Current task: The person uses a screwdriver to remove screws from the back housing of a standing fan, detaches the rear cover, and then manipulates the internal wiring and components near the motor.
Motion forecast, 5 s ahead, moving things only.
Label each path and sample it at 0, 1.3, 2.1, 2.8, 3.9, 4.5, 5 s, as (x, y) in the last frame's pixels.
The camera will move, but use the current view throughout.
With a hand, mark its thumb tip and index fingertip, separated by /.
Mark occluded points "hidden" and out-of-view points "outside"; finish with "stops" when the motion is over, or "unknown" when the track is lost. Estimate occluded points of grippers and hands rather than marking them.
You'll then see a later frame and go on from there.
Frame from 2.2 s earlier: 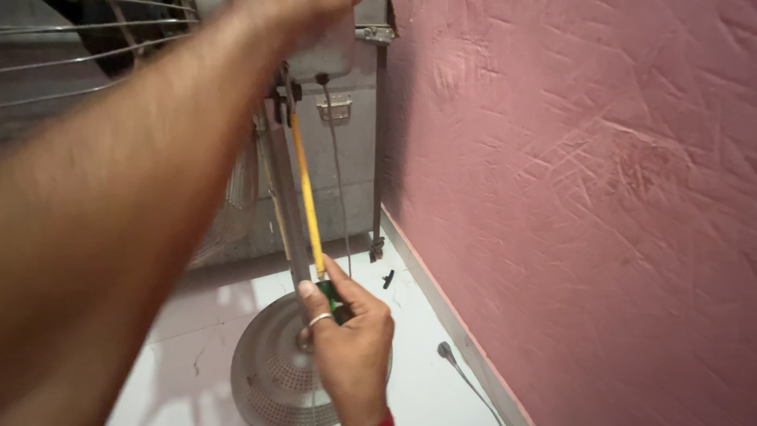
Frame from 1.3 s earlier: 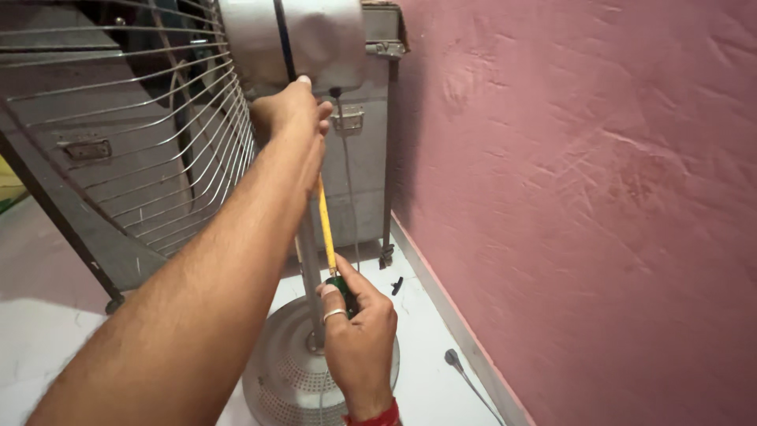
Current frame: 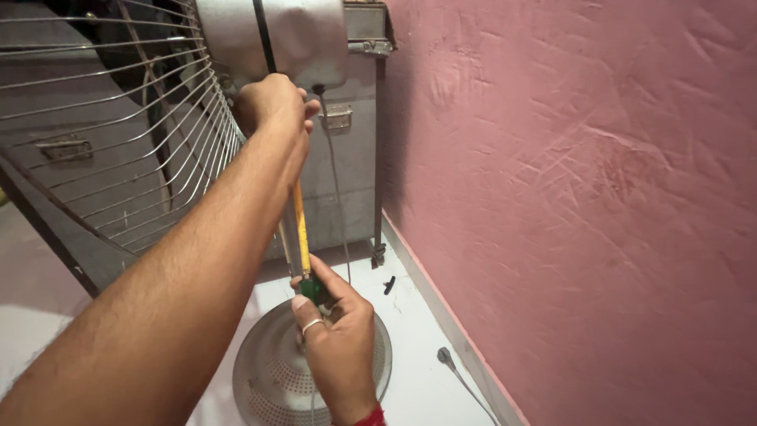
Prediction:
yellow screwdriver with green handle: (300, 225) (330, 188) (318, 193) (324, 186) (337, 185) stops
left hand: (274, 81)/(298, 91) (275, 71)/(306, 83) (290, 76)/(306, 80) (280, 80)/(301, 79) (282, 84)/(299, 83) (277, 73)/(303, 75) (282, 77)/(304, 74)
right hand: (299, 304)/(309, 259) (341, 289)/(337, 248) (332, 262)/(297, 237) (334, 263)/(302, 239) (343, 260)/(314, 234) (346, 255)/(317, 228) (347, 255)/(317, 227)

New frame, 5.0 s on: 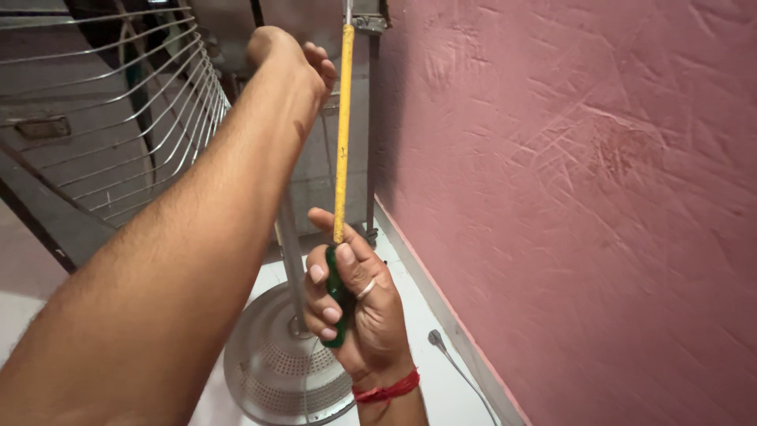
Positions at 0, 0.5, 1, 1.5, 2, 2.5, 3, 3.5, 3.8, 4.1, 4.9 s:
yellow screwdriver with green handle: (342, 166) (342, 162) (344, 164) (344, 163) (403, 205) (439, 337) (469, 398) (494, 420) (513, 401) (488, 351) (435, 303)
metal standing fan: (225, 95) (225, 95) (225, 95) (225, 95) (225, 95) (225, 95) (225, 95) (225, 95) (225, 95) (225, 95) (315, 191)
left hand: (271, 49)/(296, 46) (264, 46)/(285, 43) (257, 35)/(289, 44) (320, 237)/(338, 244) (367, 276)/(376, 270) (420, 347)/(420, 341) outside outside outside (447, 401)/(450, 390) (317, 246)/(318, 235)
right hand: (349, 245)/(315, 215) (350, 243)/(316, 213) (352, 245)/(320, 215) (357, 241)/(318, 211) (388, 281)/(375, 270) (438, 356)/(426, 366) (466, 425)/outside outside outside (491, 387)/(490, 387) (432, 323)/(428, 328)

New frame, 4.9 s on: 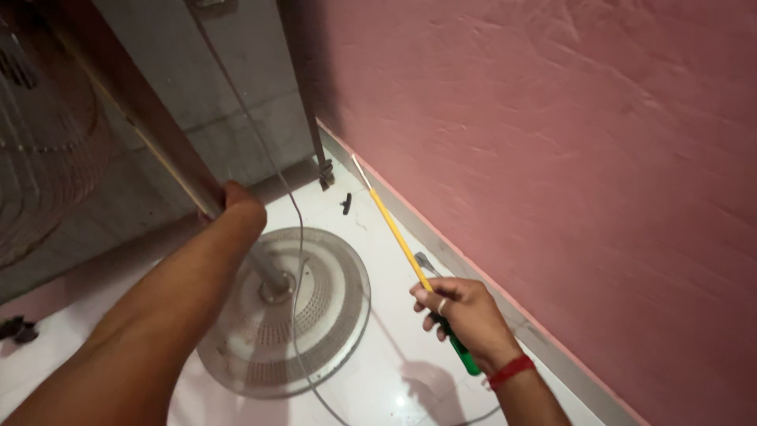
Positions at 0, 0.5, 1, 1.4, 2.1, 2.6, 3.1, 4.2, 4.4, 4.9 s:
yellow screwdriver with green handle: (414, 263) (405, 262) (335, 249) (268, 248) (114, 301) outside outside outside outside outside
metal standing fan: (166, 142) (149, 168) outside outside outside stops
left hand: (242, 220)/(239, 205) (235, 239)/(233, 230) (124, 338)/(119, 326) (87, 373)/(86, 365) outside outside outside outside outside outside
right hand: (416, 292)/(412, 297) (411, 287)/(406, 290) (353, 289)/(343, 288) (307, 295)/(296, 294) (192, 313)/(171, 325) (66, 307)/(30, 317) (57, 289)/(25, 279) outside outside (8, 238)/outside

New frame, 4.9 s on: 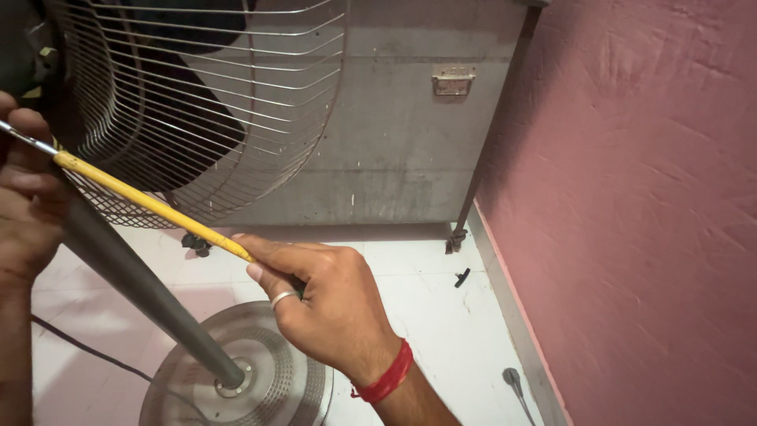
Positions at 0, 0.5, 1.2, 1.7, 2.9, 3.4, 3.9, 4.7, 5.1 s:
yellow screwdriver with green handle: (166, 211) (171, 210) (170, 202) (204, 206) (191, 197) (197, 196) (270, 210) (244, 212) (221, 211)
metal standing fan: (89, 207) (89, 207) (89, 207) (89, 207) (89, 207) (81, 179) (68, 192) (51, 211) (74, 206)
small metal screw: (70, 131) (70, 131) (70, 131) (70, 131) (70, 131) outside (27, 107) outside outside
left hand: outside/(4, 111) outside outside/(5, 123) (7, 122)/(16, 126) (19, 80)/(67, 116) (14, 34)/outside unknown
right hand: (260, 270)/(241, 237) (264, 269)/(246, 236) (260, 259)/(243, 225) (346, 269)/(316, 268) (327, 282)/(324, 243) (329, 276)/(308, 237) (367, 280)/(351, 240) (344, 268)/(330, 249) (334, 261)/(316, 242)

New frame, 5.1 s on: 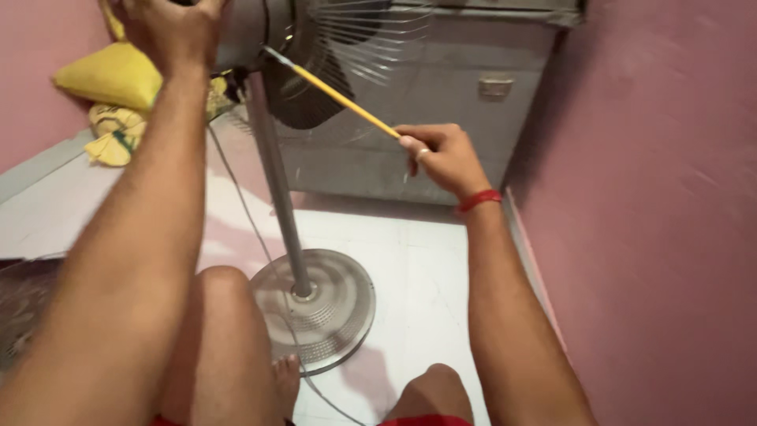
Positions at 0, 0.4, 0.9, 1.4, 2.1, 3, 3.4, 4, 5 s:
yellow screwdriver with green handle: (349, 104) (359, 99) (363, 108) (359, 101) (365, 110) (362, 118) (365, 117) (362, 125) (343, 69)
metal standing fan: (260, 106) (265, 100) (274, 98) (267, 90) (263, 66) (260, 13) stops
small metal screw: (265, 49) (272, 42) (279, 42) (273, 40) (275, 44) (276, 53) (287, 61) hidden (267, 45)
left hand: outside (239, 11)/outside (245, 13)/outside (251, 17)/outside (238, 34)/outside (303, 95)/(307, 106) (284, 42)/(280, 57) (286, 46)/(290, 52) (265, 37)/(270, 30)
right hand: (403, 141)/(393, 133) (407, 131)/(397, 123) (407, 147)/(402, 131) (408, 154)/(401, 128) (410, 153)/(414, 130) (414, 160)/(417, 151) (418, 158)/(418, 149) (403, 184)/(406, 165) (330, 94)/(319, 112)

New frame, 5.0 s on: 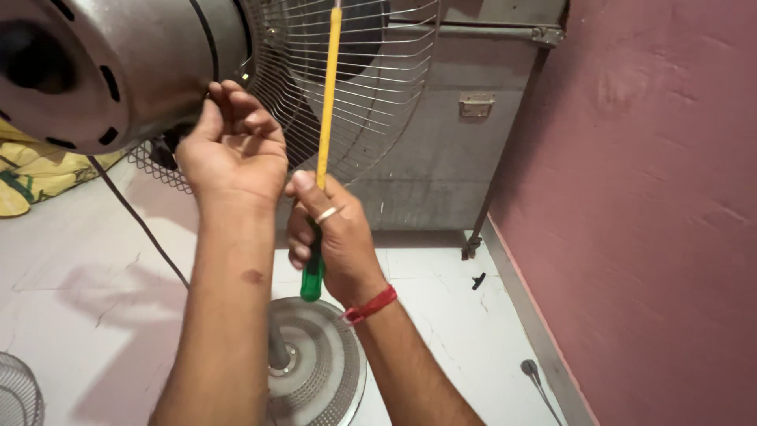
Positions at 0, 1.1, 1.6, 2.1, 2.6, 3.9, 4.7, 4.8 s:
yellow screwdriver with green handle: (324, 142) (312, 94) (303, 86) (308, 84) (314, 84) (295, 82) (356, 99) (376, 113)
left hand: (208, 95)/(214, 86) (214, 100)/(214, 92) (222, 86)/(210, 90) (220, 100)/(217, 96) (219, 84)/(217, 79) (225, 97)/(220, 85) (307, 155)/(326, 162) (356, 186)/(371, 189)
right hand: (309, 177)/(295, 199) (272, 107)/(267, 124) (268, 99)/(272, 117) (277, 98)/(277, 112) (280, 95)/(280, 106) (271, 102)/(271, 106) (317, 132)/(318, 132) (335, 149)/(337, 149)

